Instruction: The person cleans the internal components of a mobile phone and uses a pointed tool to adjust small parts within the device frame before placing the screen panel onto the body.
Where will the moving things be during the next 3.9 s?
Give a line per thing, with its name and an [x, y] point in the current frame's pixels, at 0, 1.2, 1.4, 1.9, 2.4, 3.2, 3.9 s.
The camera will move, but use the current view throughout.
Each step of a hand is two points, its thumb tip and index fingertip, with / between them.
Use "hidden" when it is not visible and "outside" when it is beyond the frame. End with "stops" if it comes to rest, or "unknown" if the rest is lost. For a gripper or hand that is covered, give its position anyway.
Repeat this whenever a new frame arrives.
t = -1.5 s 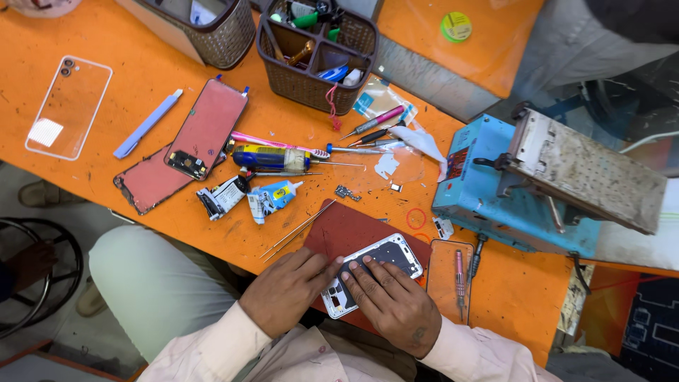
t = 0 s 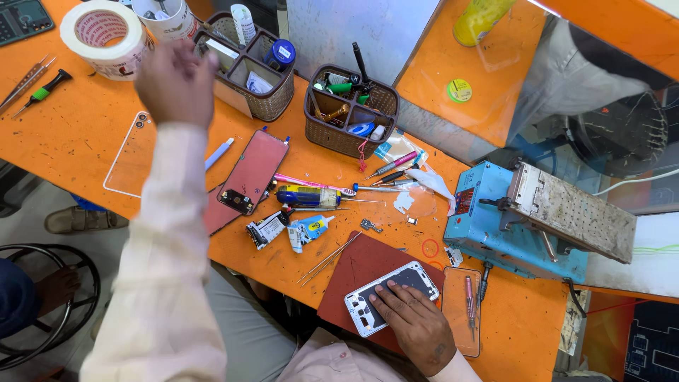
silver pointed pry tool with ribbed handle: hidden [326, 254] [331, 284] [309, 335] [313, 340] [311, 331] [330, 321]
left hand: [216, 64]/[199, 63] [309, 256]/[303, 245] [336, 285]/[333, 275] [333, 321]/[333, 310] [333, 328]/[332, 316] [338, 318]/[337, 309] [355, 310]/[355, 301]

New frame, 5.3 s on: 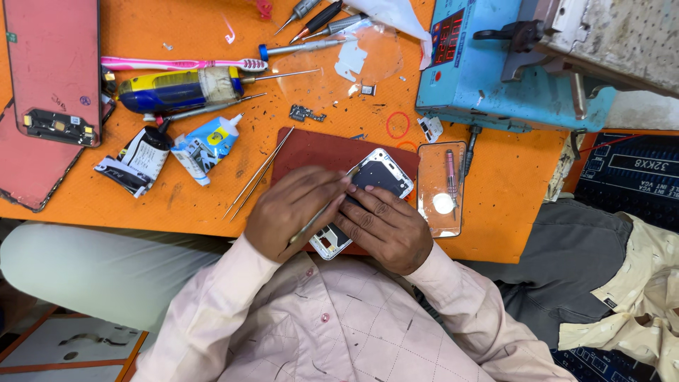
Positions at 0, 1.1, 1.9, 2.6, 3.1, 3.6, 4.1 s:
white phone frame with black inner panel: [359, 204] [358, 227] [352, 248] [352, 245] [357, 240] stops
silver pointed pry tool with ribbed handle: [317, 215] [279, 226] [269, 263] [269, 260] [251, 248] stops
left hand: [335, 206]/[339, 187] [293, 207]/[297, 190] [294, 230]/[285, 222] [292, 226]/[284, 217] [286, 224]/[282, 217] stops
right hand: [351, 226]/[336, 212] [364, 250]/[345, 240] [363, 266]/[343, 258] [363, 262]/[344, 255] [370, 253]/[351, 250] [372, 252]/[354, 250] [374, 256]/[356, 247]

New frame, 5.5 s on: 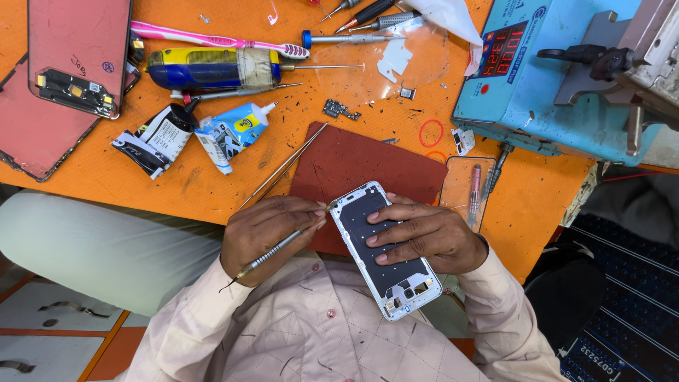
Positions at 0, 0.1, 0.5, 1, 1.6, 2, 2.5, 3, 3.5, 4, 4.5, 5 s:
white phone frame with black inner panel: [385, 250] [385, 250] [385, 249] [388, 249] [390, 250] [390, 250] [391, 250] [391, 251] [394, 252] [436, 253] [408, 208] [393, 224]
silver pointed pry tool with ribbed handle: [279, 246] [278, 246] [273, 228] [298, 238] [312, 235] [310, 232] [312, 229] [314, 228] [304, 213] [353, 280] [371, 268] [290, 282]
left hand: [318, 230]/[316, 219] [318, 230]/[317, 218] [312, 208]/[309, 199] [330, 216]/[329, 207] [345, 215]/[342, 208] [347, 215]/[345, 207] [348, 212]/[344, 206] [351, 210]/[351, 201] [355, 211]/[354, 197] [391, 281]/[395, 242] [373, 247]/[378, 223] [334, 255]/[332, 232]
right hand: [400, 272]/[383, 260] [399, 272]/[383, 260] [400, 272]/[382, 259] [398, 271]/[383, 260] [400, 270]/[385, 261] [400, 269]/[386, 260] [401, 271]/[387, 261] [402, 269]/[387, 260] [402, 272]/[388, 261] [450, 268]/[423, 248] [434, 231]/[476, 223] [394, 243]/[382, 219]

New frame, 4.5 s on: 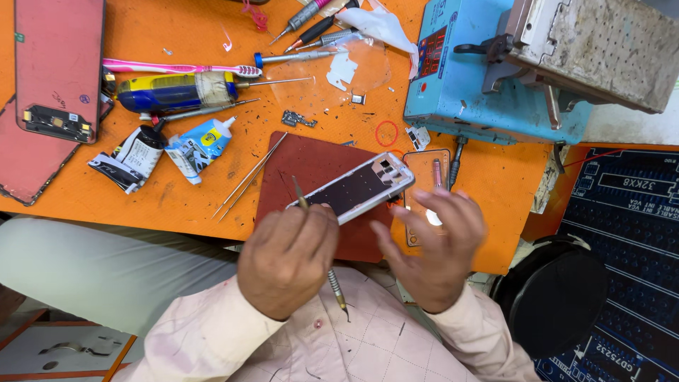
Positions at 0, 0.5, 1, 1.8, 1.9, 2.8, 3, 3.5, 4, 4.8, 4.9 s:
white phone frame with black inner panel: [350, 192] [349, 215] [350, 214] [350, 215] [350, 213] [351, 215] [353, 214] [351, 215] [346, 224] stops
silver pointed pry tool with ribbed handle: [323, 249] [250, 271] [259, 283] [254, 267] [256, 256] [271, 241] [298, 224] [288, 225] [274, 242] [280, 259] [282, 262]
left hand: [324, 230]/[324, 208] [292, 245]/[286, 222] [279, 250]/[275, 239] [280, 242]/[278, 234] [282, 241]/[283, 232] [306, 228]/[310, 215] [319, 222]/[323, 208] [312, 218]/[317, 204] [297, 224]/[296, 207] [305, 240]/[300, 230] [307, 238]/[303, 228]
right hand: [384, 214]/[412, 198] [352, 232]/[338, 211] [340, 240]/[327, 218] [340, 238]/[326, 217] [341, 238]/[326, 217] [343, 237]/[324, 218] [344, 236]/[325, 219] [343, 242]/[325, 219] [339, 246]/[322, 236] unknown

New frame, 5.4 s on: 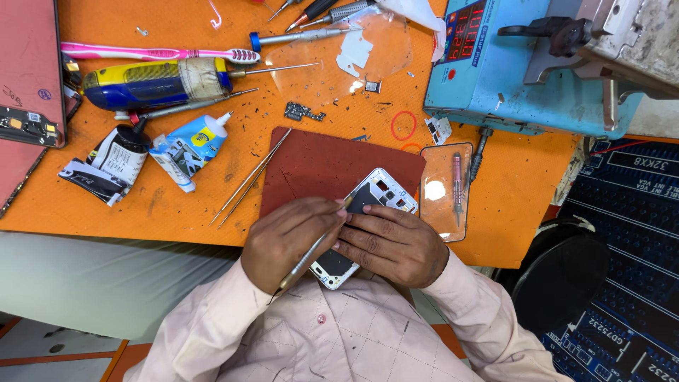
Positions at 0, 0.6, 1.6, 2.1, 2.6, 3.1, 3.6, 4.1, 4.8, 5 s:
white phone frame with black inner panel: [361, 228] [359, 228] [360, 230] [361, 231] [361, 230] [356, 237] [354, 249] stops
silver pointed pry tool with ribbed handle: [314, 245] [315, 245] [322, 235] [330, 219] [326, 216] [291, 244] [287, 220] [290, 207] [295, 209] [292, 203]
left hand: [332, 234]/[333, 219] [339, 226]/[338, 209] [345, 214]/[347, 199] [354, 204]/[357, 191] [352, 205]/[357, 193] [321, 215]/[317, 205] [339, 205]/[339, 197] [342, 197]/[329, 185] [346, 193]/[328, 189] [346, 191]/[329, 188]
right hand: [354, 253]/[335, 238] [353, 250]/[337, 240] [356, 252]/[337, 239] [358, 252]/[335, 240] [356, 251]/[335, 240] [355, 258]/[336, 246] [355, 271]/[336, 267] stops

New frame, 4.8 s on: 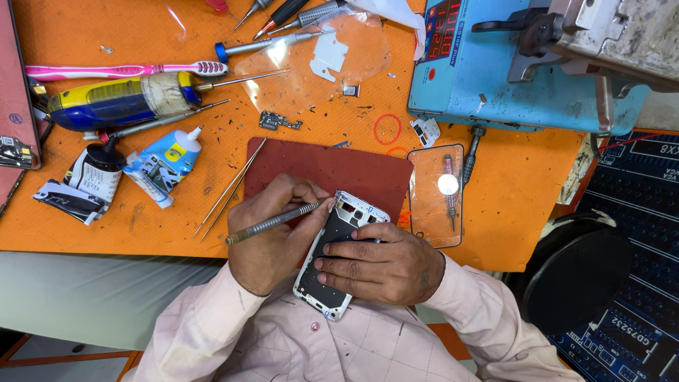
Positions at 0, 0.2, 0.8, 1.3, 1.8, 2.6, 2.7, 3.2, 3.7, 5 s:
white phone frame with black inner panel: [342, 256] [341, 256] [341, 255] [343, 255] [354, 283] [327, 289] [329, 291] [328, 301] [333, 289] [343, 286]
silver pointed pry tool with ribbed handle: [276, 221] [272, 214] [275, 198] [297, 207] [313, 189] [298, 187] [298, 187] [298, 187] [298, 187] [247, 237]
left hand: [329, 202]/[309, 199] [329, 200]/[310, 198] [325, 199]/[313, 193] [330, 209]/[335, 199] [266, 222]/[277, 190] [332, 272]/[331, 272] [337, 276]/[332, 275] [342, 281]/[334, 266] [335, 268]/[335, 270] [283, 233]/[274, 218]
right hand: [341, 278]/[323, 274] [343, 279]/[324, 275] [343, 278]/[324, 274] [343, 276]/[323, 273] [356, 303]/[332, 300] [377, 304]/[371, 299] [382, 268]/[391, 247] [357, 227]/[364, 216] [431, 210]/[447, 206] [361, 285]/[339, 274]

